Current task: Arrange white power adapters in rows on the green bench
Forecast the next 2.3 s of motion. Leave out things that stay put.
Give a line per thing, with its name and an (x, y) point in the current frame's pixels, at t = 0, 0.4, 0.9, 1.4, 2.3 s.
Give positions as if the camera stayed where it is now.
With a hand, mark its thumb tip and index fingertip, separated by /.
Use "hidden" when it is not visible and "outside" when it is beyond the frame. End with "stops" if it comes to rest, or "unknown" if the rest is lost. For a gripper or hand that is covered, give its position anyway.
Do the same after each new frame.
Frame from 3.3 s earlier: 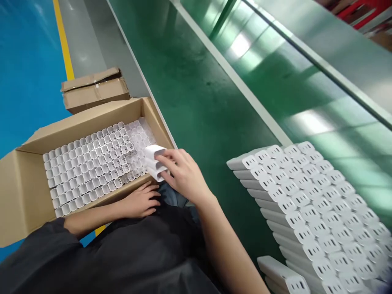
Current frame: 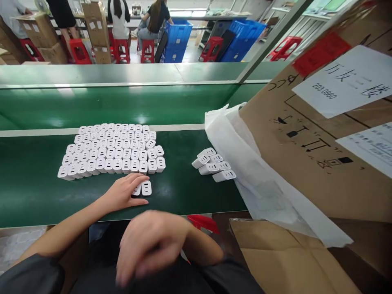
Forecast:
white power adapter: (137, 189) (130, 189) stops
white power adapter: (146, 188) (140, 187) stops
white power adapter: (153, 165) (153, 165) (152, 177) (148, 187) (147, 189)
white power adapter: (161, 163) (161, 163) (162, 178) (159, 190) (157, 191)
left hand: (147, 199)/(148, 179) (141, 193)/(142, 179) (137, 191)/(139, 177) (140, 199)/(141, 177) (138, 201)/(138, 174)

